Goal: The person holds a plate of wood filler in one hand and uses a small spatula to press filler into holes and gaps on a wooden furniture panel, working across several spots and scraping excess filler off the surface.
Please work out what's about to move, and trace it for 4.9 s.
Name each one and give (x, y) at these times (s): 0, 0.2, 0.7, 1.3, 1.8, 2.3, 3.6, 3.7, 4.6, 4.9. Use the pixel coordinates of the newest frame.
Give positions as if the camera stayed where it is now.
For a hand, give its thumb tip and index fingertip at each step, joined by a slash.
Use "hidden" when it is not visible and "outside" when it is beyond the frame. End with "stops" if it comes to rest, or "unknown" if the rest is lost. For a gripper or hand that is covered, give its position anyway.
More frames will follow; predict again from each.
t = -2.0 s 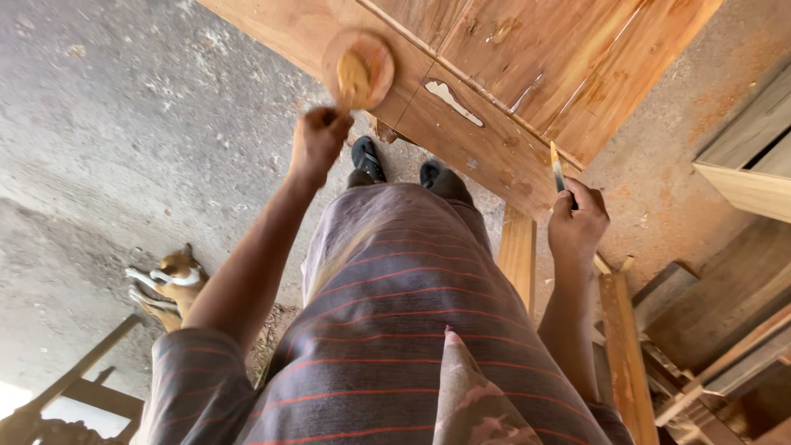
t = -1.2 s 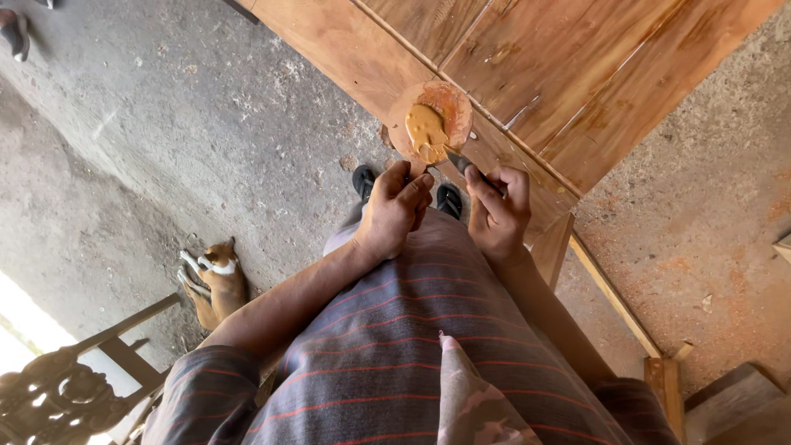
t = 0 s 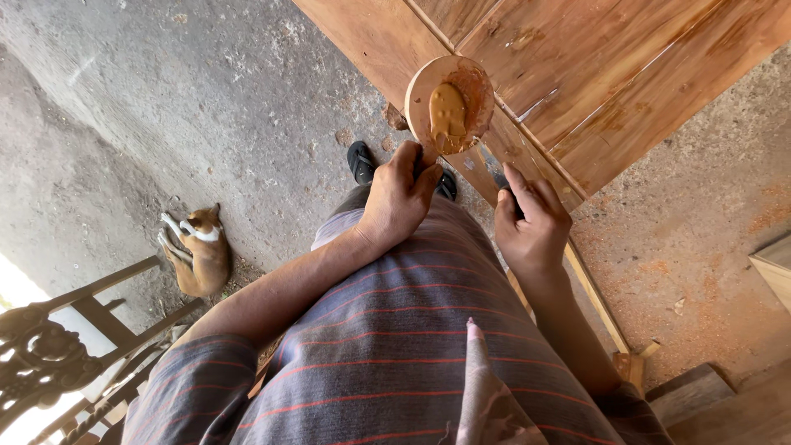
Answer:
round wooden filler paddle: (449, 105) (445, 106) (339, 113) (356, 111) (362, 110) (355, 112) (360, 118) (362, 118) (363, 113) (375, 116)
small black-handled spatula: (502, 183) (484, 190) (556, 146) (528, 122) (564, 159) (558, 158) (576, 118) (580, 110) (571, 121) (588, 98)
left hand: (437, 167)/(421, 167) (437, 165)/(422, 165) (358, 176)/(354, 174) (368, 176)/(364, 175) (369, 176)/(367, 175) (366, 176)/(362, 177) (368, 181)/(366, 181) (368, 181)/(366, 181) (371, 178)/(371, 175) (374, 181)/(373, 181)
right hand: (506, 190)/(509, 160) (488, 198)/(489, 170) (565, 152)/(558, 135) (541, 141)/(532, 124) (579, 168)/(572, 152) (558, 162)/(561, 143) (577, 119)/(564, 114) (579, 111)/(567, 108) (576, 130)/(566, 115) (583, 93)/(579, 94)

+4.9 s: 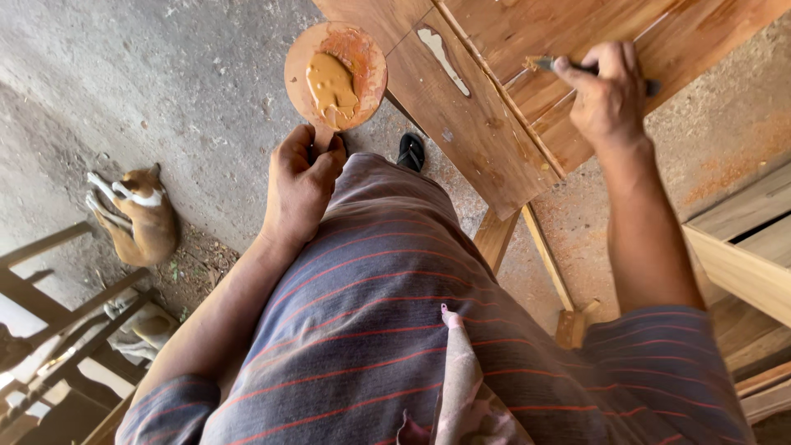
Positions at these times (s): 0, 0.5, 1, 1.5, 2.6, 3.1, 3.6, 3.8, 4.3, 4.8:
round wooden filler paddle: (336, 75) (325, 79) (330, 76) (327, 78) (325, 73) (333, 73) (327, 69) (321, 65) (328, 40) (310, 0)
small black-handled spatula: (569, 68) (553, 103) (544, 94) (555, 83) (537, 128) (515, 94) (495, 61) (518, 94) (530, 80) (559, 121)
left hand: (336, 152)/(335, 153) (332, 154)/(331, 154) (334, 156)/(335, 154) (334, 157)/(331, 155) (330, 153)/(329, 151) (337, 153)/(333, 151) (333, 150)/(330, 147) (332, 149)/(329, 147) (336, 127)/(337, 121) (310, 83)/(313, 77)
right hand: (564, 63)/(560, 63) (554, 107)/(550, 90) (552, 105)/(544, 89) (566, 88)/(562, 68) (544, 126)/(543, 110) (519, 87)/(517, 71) (507, 82)/(500, 61) (530, 112)/(518, 94) (537, 85)/(525, 66) (568, 124)/(565, 106)

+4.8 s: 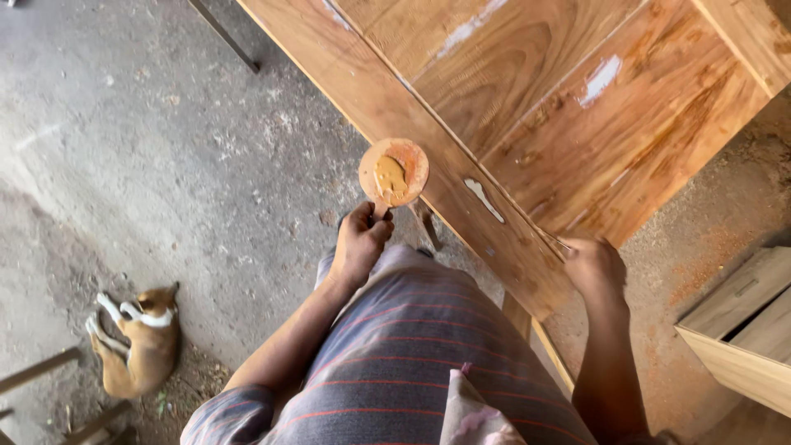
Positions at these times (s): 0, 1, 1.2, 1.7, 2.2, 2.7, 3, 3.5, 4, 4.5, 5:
round wooden filler paddle: (393, 172) (388, 147) (388, 147) (384, 148) (384, 152) (395, 158) stops
small black-handled spatula: (562, 245) (524, 249) (523, 243) (536, 259) (518, 228) (536, 203) (538, 235) (536, 225) (528, 223) (531, 227) (563, 235)
left hand: (388, 222)/(389, 218) (373, 191)/(369, 194) (375, 194)/(373, 195) (368, 198)/(364, 202) (368, 200)/(362, 204) (381, 205)/(369, 213) (373, 208)/(367, 214) (383, 209)/(373, 217) stops
right hand: (570, 247)/(564, 234) (531, 261)/(534, 252) (528, 254)/(532, 246) (536, 265)/(540, 251) (519, 235)/(520, 222) (537, 213)/(540, 199) (547, 247)/(543, 234) (541, 236)/(534, 220) (536, 231)/(526, 222) (542, 237)/(532, 223) (568, 248)/(566, 238)

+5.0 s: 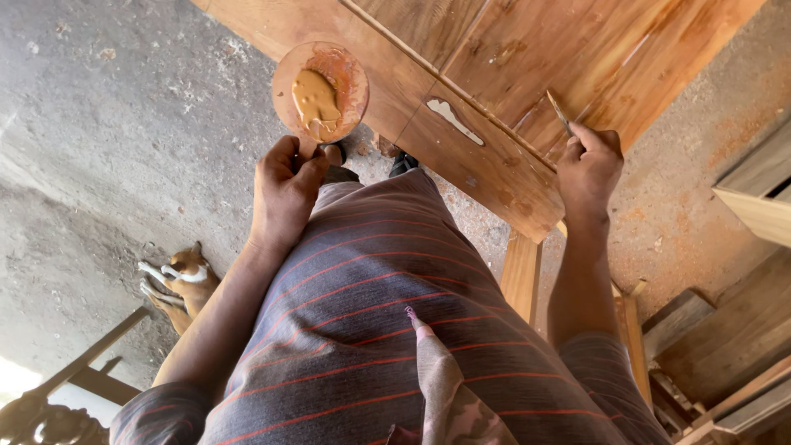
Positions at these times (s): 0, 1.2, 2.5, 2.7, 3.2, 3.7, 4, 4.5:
round wooden filler paddle: (320, 91) (331, 85) (372, 90) (344, 78) (339, 89) (329, 88) stops
small black-handled spatula: (567, 124) (572, 124) (414, 139) (506, 116) (510, 107) (509, 106) (519, 93) (509, 116)
left hand: (323, 157)/(317, 165) (328, 155)/(327, 158) (355, 150)/(344, 145) (339, 149)/(333, 146) (334, 156)/(325, 156) stops
right hand: (574, 139)/(571, 126) (567, 134)/(558, 116) (436, 148)/(418, 132) (520, 125)/(514, 112) (517, 114)/(506, 99) (515, 112)/(507, 100) (524, 101)/(511, 86) (516, 119)/(506, 108)

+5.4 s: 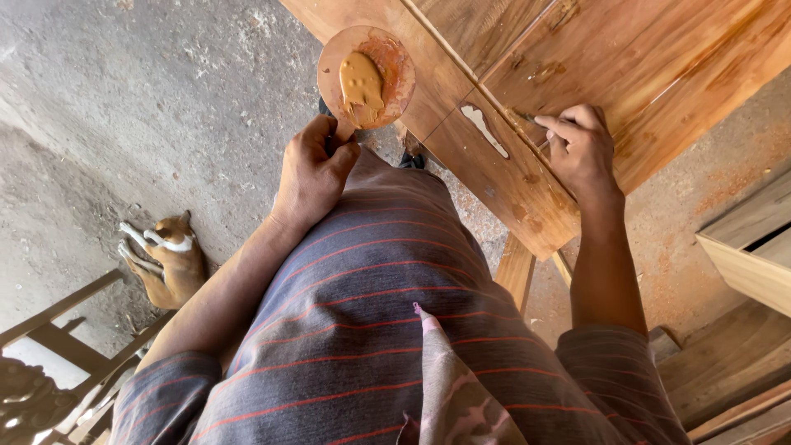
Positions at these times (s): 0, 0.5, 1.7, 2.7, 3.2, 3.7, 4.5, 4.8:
round wooden filler paddle: (366, 77) (363, 79) (342, 72) (290, 74) outside outside outside outside
small black-handled spatula: (539, 121) (535, 158) (586, 94) (548, 126) (432, 165) (361, 129) (386, 177) (405, 164)
left hand: (350, 147)/(342, 145) (349, 147)/(340, 147) (344, 135)/(335, 142) (293, 141)/(292, 143) (208, 46)/(203, 50) (104, 4)/(92, 9) outside outside
right hand: (551, 129)/(541, 123) (549, 160)/(540, 152) (590, 85)/(591, 81) (546, 134)/(548, 120) (434, 172)/(445, 152) (355, 134)/(367, 115) (380, 184)/(388, 181) (400, 178)/(417, 164)

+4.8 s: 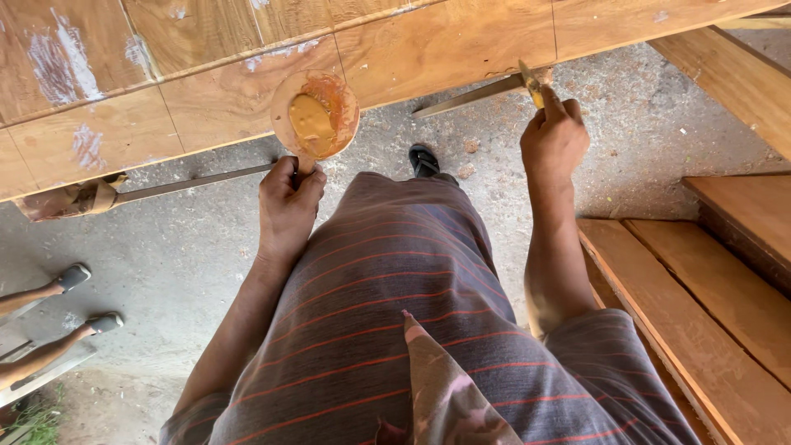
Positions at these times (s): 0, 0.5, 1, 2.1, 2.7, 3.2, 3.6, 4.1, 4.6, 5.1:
round wooden filler paddle: (315, 114) (298, 114) (306, 104) (293, 106) (289, 114) (346, 150) (406, 182) (468, 131) (429, 31) (452, 40)
small black-handled spatula: (538, 96) (538, 98) (486, 118) (525, 78) (530, 64) (507, 88) (471, 185) (510, 157) (523, 83) (533, 102)
left hand: (320, 169)/(314, 180) (306, 172)/(302, 181) (311, 165)/(306, 174) (303, 163)/(296, 176) (302, 168)/(298, 179) (347, 198)/(344, 203) (394, 218)/(384, 214) (444, 159)/(439, 146) (405, 51)/(397, 49) (418, 61)/(406, 55)
right hand: (546, 109)/(548, 84) (541, 107)/(541, 86) (500, 127)/(495, 106) (536, 75)/(520, 68) (536, 55)/(522, 49) (519, 90)/(502, 76) (476, 190)/(476, 181) (517, 168)/(516, 157) (531, 105)/(531, 89) (540, 105)/(542, 90)

